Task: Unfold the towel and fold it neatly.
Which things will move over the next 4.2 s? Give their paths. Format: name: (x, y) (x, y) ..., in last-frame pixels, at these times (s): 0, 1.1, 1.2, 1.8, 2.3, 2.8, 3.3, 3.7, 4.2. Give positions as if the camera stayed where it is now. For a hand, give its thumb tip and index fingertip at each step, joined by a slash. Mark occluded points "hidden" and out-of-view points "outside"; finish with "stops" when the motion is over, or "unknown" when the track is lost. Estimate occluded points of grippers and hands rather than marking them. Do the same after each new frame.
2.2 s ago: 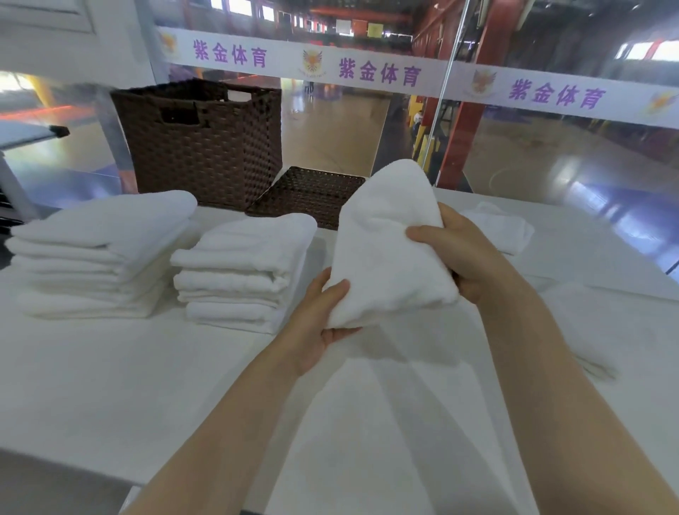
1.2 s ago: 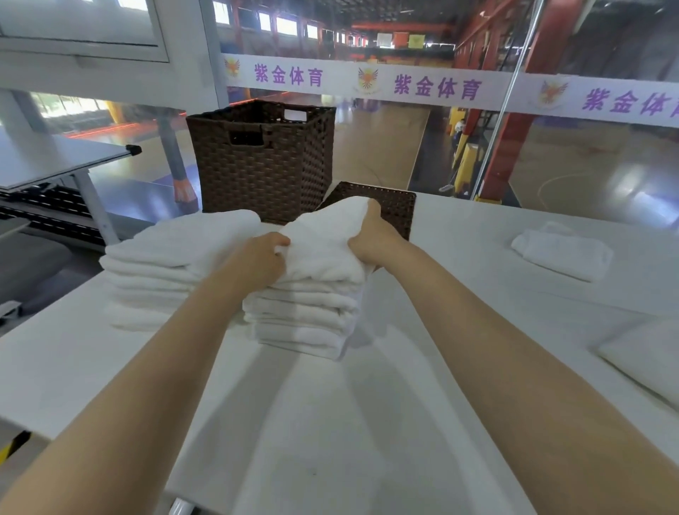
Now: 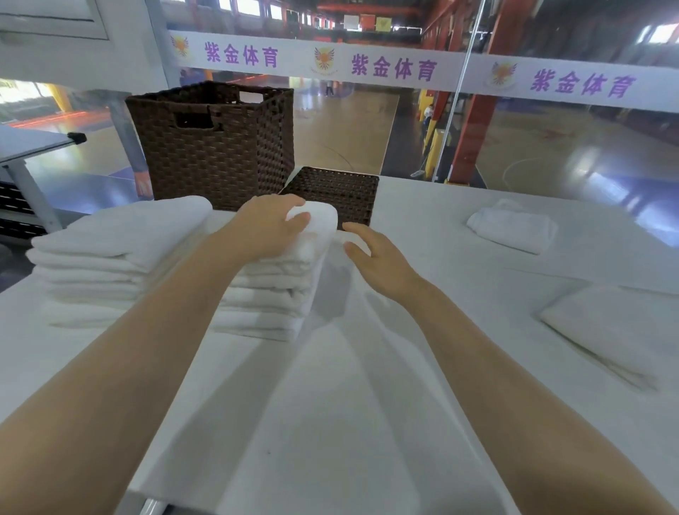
white towel: (302, 236) (278, 233) stops
white towel: (607, 331) (604, 325) (564, 322) (521, 328) (537, 338) (539, 338) (532, 345) (547, 340) (537, 344)
left hand: (309, 212)/(300, 205) (476, 366)/(467, 333) (476, 361)/(459, 318) (461, 333)/(467, 320) (495, 302)/(515, 293) (481, 362)/(488, 340) (486, 360)/(508, 350) (500, 355)/(518, 346) (496, 345)/(512, 341)
right hand: (349, 242)/(346, 225) (600, 372)/(589, 344) (571, 372)/(552, 342) (504, 354)/(513, 342) (552, 359)/(544, 323) (551, 384)/(540, 347) (497, 299)/(465, 276) (495, 291)/(469, 286) (476, 301)/(441, 294)

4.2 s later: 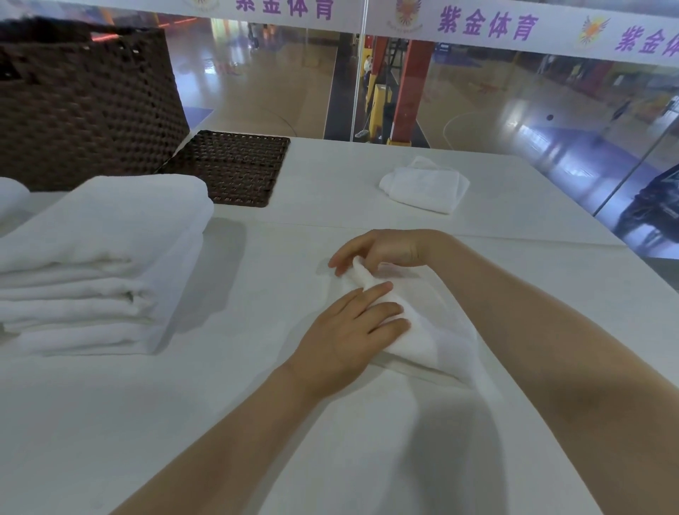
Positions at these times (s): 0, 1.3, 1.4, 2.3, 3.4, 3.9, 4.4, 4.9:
white towel: (414, 322) (470, 314) (462, 317) (437, 320) (340, 212) (94, 136) outside outside
left hand: (380, 325)/(398, 317) (493, 275)/(496, 224) (540, 280)/(554, 226) (403, 322)/(384, 292) (293, 259)/(320, 260) outside outside outside
right hand: (369, 274)/(333, 271) (514, 219)/(501, 222) (549, 221)/(536, 224) (477, 288)/(504, 271) (320, 171)/(350, 111) (96, 105)/(118, 30) outside outside

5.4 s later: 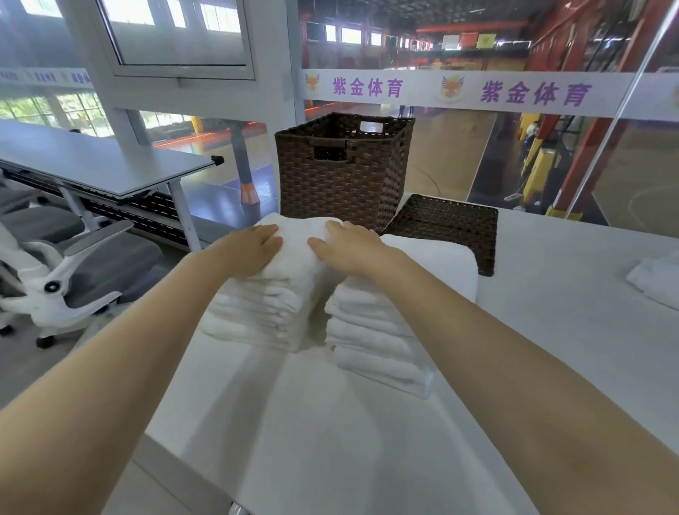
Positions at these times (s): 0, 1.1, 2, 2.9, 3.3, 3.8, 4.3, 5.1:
white towel: (295, 246) (308, 236) stops
white towel with label: (656, 281) (656, 281) (671, 281) (673, 296) (603, 343) (612, 429) (633, 395) (614, 420)
left hand: (280, 239)/(278, 226) (611, 401)/(598, 365) (588, 405)/(588, 379) (589, 401)/(594, 381) (600, 366)/(564, 335) (607, 433)/(574, 389) (623, 364)/(615, 324) outside
right hand: (312, 237)/(330, 229) outside outside outside outside/(671, 368) outside outside outside

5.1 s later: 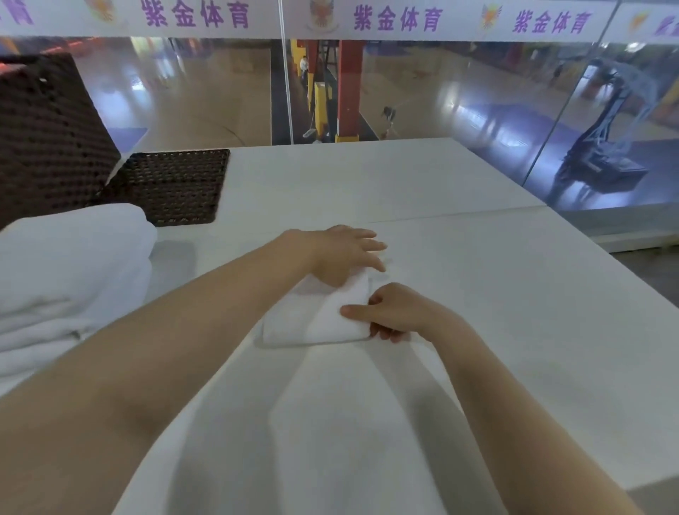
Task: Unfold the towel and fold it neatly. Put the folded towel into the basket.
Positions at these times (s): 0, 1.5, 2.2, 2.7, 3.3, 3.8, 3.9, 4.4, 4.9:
white towel with label: (318, 303) (45, 179) outside outside (12, 247) (26, 256) (22, 260) stops
brown woven basket: (51, 133) (51, 133) (51, 133) (51, 133) (51, 133) (51, 133) (51, 133) outside (1, 160)
left hand: (345, 270)/(386, 264) (24, 196)/(35, 154) outside outside (29, 211)/(41, 200) (22, 193)/(32, 189) outside outside outside
right hand: (343, 309)/(367, 326) (78, 125)/(70, 111) (61, 265)/(16, 246) (77, 302)/(38, 254) (70, 205)/(65, 182) (66, 188)/(87, 197) (65, 177)/(76, 179) outside outside/(8, 128)

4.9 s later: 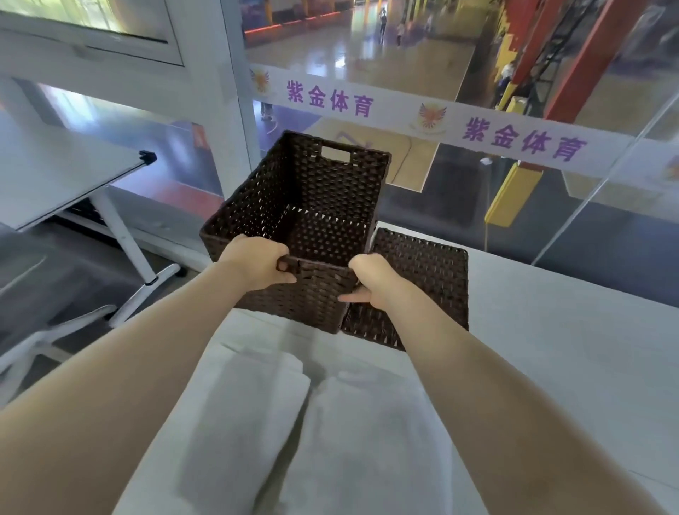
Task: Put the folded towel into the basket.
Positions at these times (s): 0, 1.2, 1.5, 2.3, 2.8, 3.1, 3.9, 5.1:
white towel with label: (366, 441) (366, 441) (366, 441) (366, 441) (366, 441) (366, 441) (366, 441) (374, 458)
stack of folded white towels: (366, 446) (366, 446) (366, 446) (366, 446) (366, 446) (366, 446) (366, 446) (363, 470)
brown woven basket: (302, 228) (561, 303) outside (667, 507) (645, 502) (640, 505) outside outside
left hand: (298, 271)/(279, 269) (555, 438)/(515, 424) outside outside outside outside outside/(537, 466) outside/(372, 435)
right hand: (346, 272)/(352, 265) outside outside outside outside outside outside (420, 495)/(391, 504)

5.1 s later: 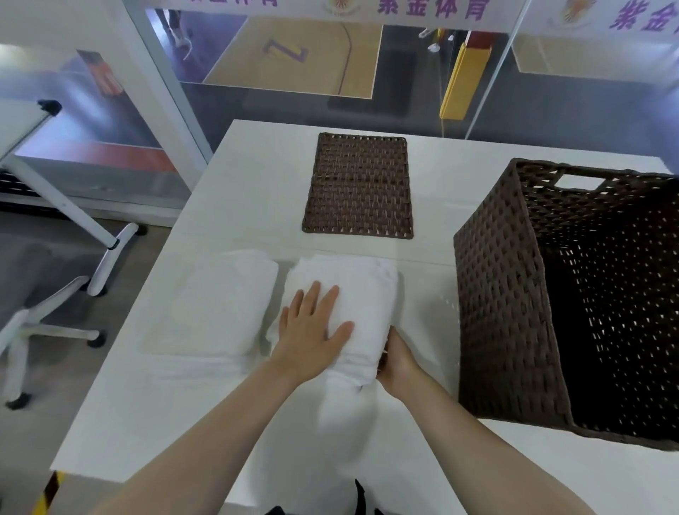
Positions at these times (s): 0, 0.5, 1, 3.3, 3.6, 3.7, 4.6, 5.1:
white towel with label: (339, 303) (330, 299) (310, 336) outside (620, 295) (619, 291) (550, 249) (531, 250)
stack of folded white towels: (337, 319) (345, 315) (358, 326) outside outside outside (602, 244) (578, 257)
left hand: (347, 324)/(333, 285) (316, 321)/(320, 283) (319, 335)/(326, 319) outside (650, 250)/(632, 268) (640, 248)/(639, 270) (579, 213)/(550, 224) (542, 223)/(506, 219)
right hand: (378, 318)/(359, 330) (382, 306)/(366, 318) (415, 314)/(407, 319) outside outside outside (645, 223)/(603, 237) (625, 232)/(573, 249)

